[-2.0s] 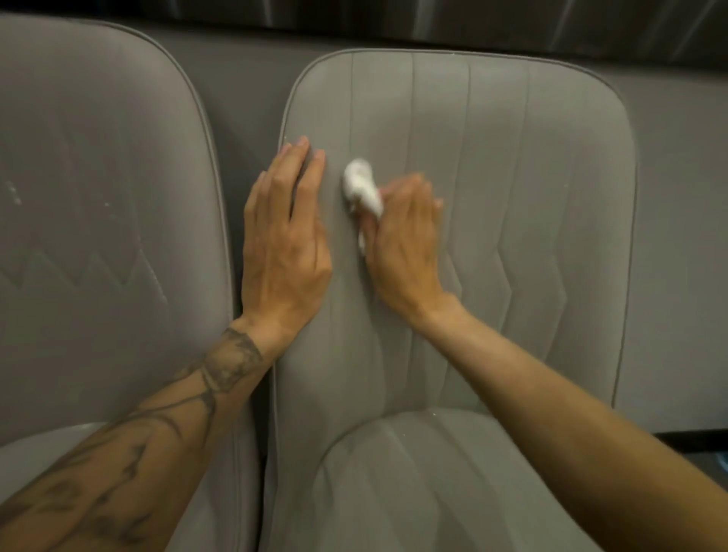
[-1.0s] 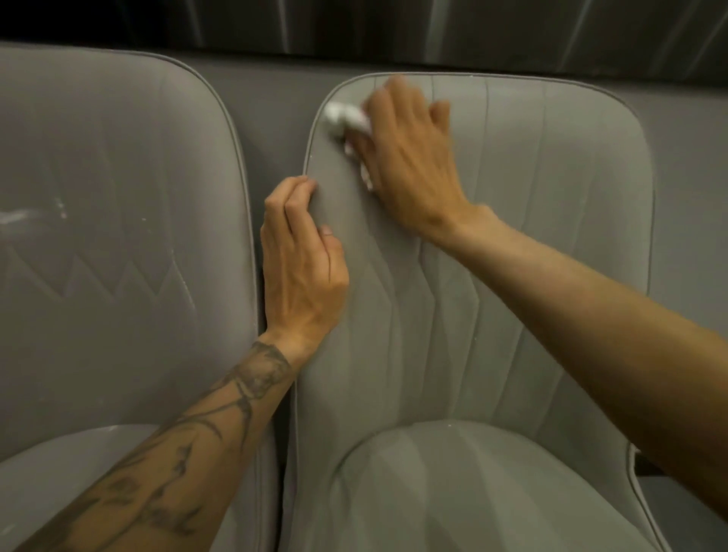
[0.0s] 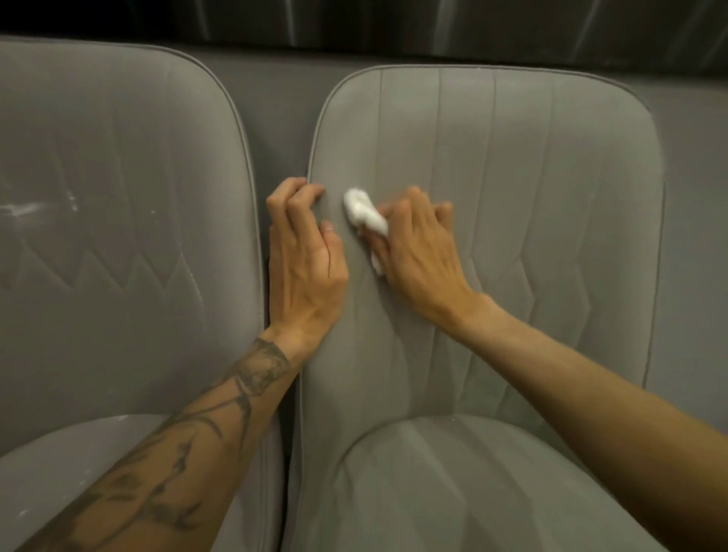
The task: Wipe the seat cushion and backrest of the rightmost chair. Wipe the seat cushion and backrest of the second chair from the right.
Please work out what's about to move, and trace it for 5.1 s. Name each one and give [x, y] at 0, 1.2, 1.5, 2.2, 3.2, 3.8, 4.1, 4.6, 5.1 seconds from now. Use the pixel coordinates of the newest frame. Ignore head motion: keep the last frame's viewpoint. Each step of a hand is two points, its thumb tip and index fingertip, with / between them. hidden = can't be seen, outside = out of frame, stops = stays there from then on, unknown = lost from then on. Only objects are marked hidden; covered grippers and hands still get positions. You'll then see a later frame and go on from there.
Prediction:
crumpled white wipe: [366, 216] [499, 259] [475, 301] [451, 371] [330, 538] outside outside outside outside
left hand: [317, 227]/[311, 194] [329, 234]/[316, 195] [331, 235]/[313, 192] [320, 322]/[305, 278] [299, 441]/[303, 395] outside outside outside outside
right hand: [373, 222]/[388, 220] [507, 269]/[517, 266] [486, 307]/[493, 299] [460, 382]/[462, 376] [326, 537]/outside outside outside outside outside

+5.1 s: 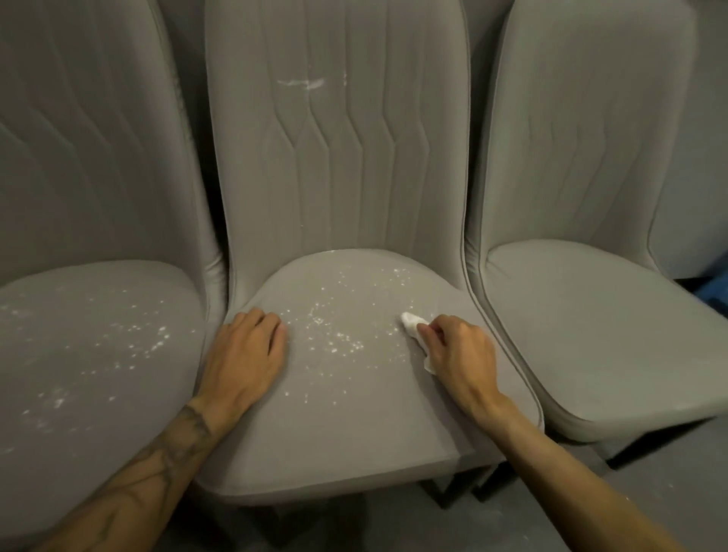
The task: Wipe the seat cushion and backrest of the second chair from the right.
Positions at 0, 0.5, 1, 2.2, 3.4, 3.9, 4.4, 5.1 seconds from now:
crumpled white wipe: [417, 331] [431, 314] [383, 350] [413, 298] [399, 282] [375, 278] [375, 268] [319, 270]
left hand: [277, 329]/[271, 346] [280, 317]/[273, 333] [278, 320]/[275, 336] [275, 320]/[273, 324] [272, 323]/[273, 328] [269, 325]/[273, 328] [275, 315]/[278, 330] [273, 314]/[274, 327]
right hand: [424, 326]/[435, 344] [416, 320]/[438, 320] [382, 338]/[389, 354] [407, 306]/[411, 307] [399, 285]/[410, 297] [381, 284]/[385, 293] [383, 269]/[386, 273] [320, 270]/[334, 281]

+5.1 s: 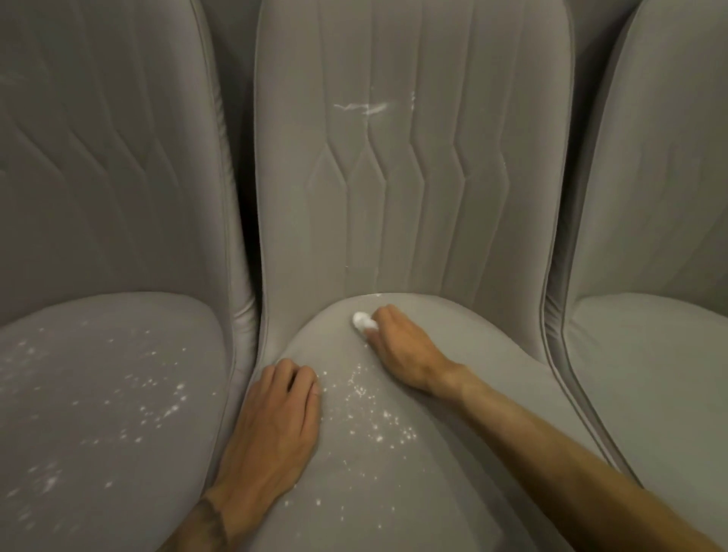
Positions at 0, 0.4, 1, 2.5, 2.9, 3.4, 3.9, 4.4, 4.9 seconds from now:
crumpled white wipe: [365, 324] [331, 330] [411, 327] [408, 441] [436, 473] [440, 451] [403, 371] [380, 331] [331, 339]
left hand: [308, 384]/[309, 400] [307, 383]/[307, 401] [304, 385]/[306, 403] [284, 444]/[291, 417] [268, 468]/[276, 458] [266, 467]/[274, 460] [261, 466]/[275, 461] [261, 459]/[280, 450] [267, 460]/[276, 456]
right hand: [367, 326]/[382, 338] [334, 334]/[347, 343] [411, 325]/[427, 337] [414, 447]/[427, 458] [442, 487]/[452, 502] [446, 455]/[456, 463] [413, 379]/[420, 377] [385, 333]/[395, 338] [331, 341]/[347, 351]

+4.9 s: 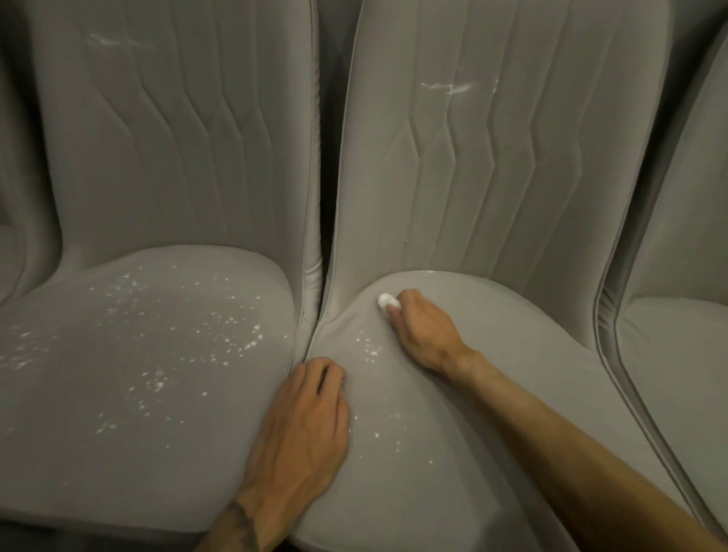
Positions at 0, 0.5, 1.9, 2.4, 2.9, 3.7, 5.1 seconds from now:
crumpled white wipe: [389, 303] [340, 333] [344, 362] [388, 379] [374, 432] [365, 461] [381, 345]
left hand: [333, 392]/[340, 391] [333, 392]/[340, 394] [285, 414]/[294, 396] [289, 413]/[302, 401] [291, 415]/[301, 398] [288, 414]/[297, 399] [306, 404]/[304, 403]
right hand: [390, 304]/[402, 316] [347, 333]/[358, 341] [350, 360]/[365, 363] [395, 378]/[408, 383] [380, 438]/[396, 447] [374, 467]/[389, 471] [392, 345]/[393, 341]

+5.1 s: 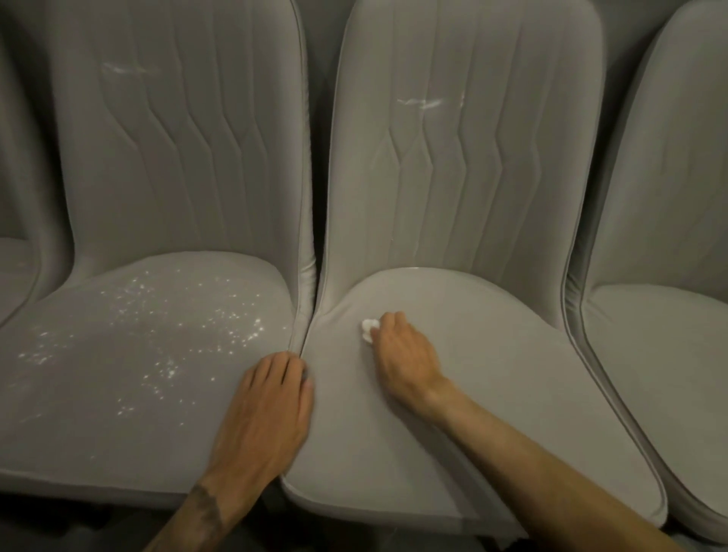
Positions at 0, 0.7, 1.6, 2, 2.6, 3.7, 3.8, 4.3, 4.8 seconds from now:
crumpled white wipe: [371, 330] [438, 264] [399, 267] [416, 264] [384, 270] [352, 289] [335, 314] [384, 267] [515, 32]
left hand: [305, 381]/[304, 383] [349, 308]/[345, 318] [350, 314]/[345, 319] [350, 315]/[345, 319] [350, 314]/[346, 319] [314, 322]/[322, 320] [311, 329]/[321, 322] [351, 291]/[344, 291] [367, 110]/[365, 70]
right hand: [381, 329]/[382, 327] [439, 264]/[446, 269] [397, 269]/[396, 270] [420, 266]/[413, 267] [390, 270]/[385, 268] [354, 291]/[346, 288] [338, 319]/[326, 312] [386, 266]/[390, 275] [511, 50]/[526, 39]

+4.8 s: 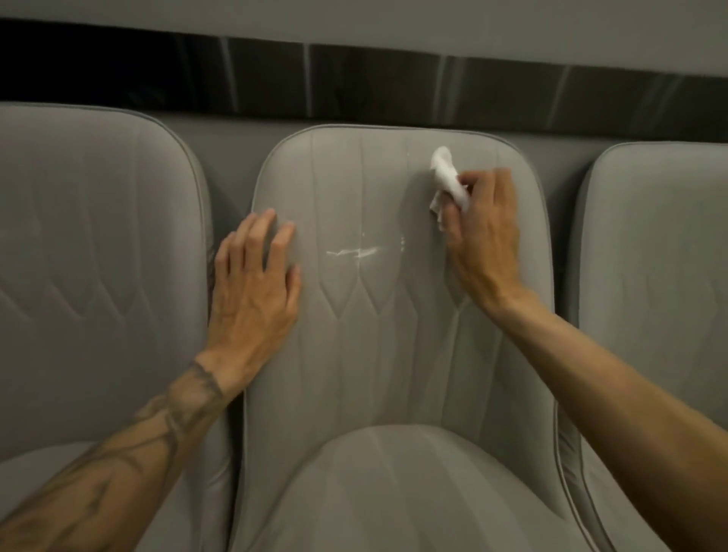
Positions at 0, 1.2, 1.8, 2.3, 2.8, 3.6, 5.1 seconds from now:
crumpled white wipe: [448, 184] [436, 227] [456, 182] [402, 228] [393, 223] [385, 257] [385, 151]
left hand: [288, 267]/[282, 224] [301, 255]/[289, 207] stops
right hand: [446, 202]/[461, 191] [445, 246]/[452, 231] [458, 195]/[469, 194] [410, 240]/[417, 241] [400, 236]/[405, 233] [395, 270]/[395, 265] [393, 166]/[400, 163]

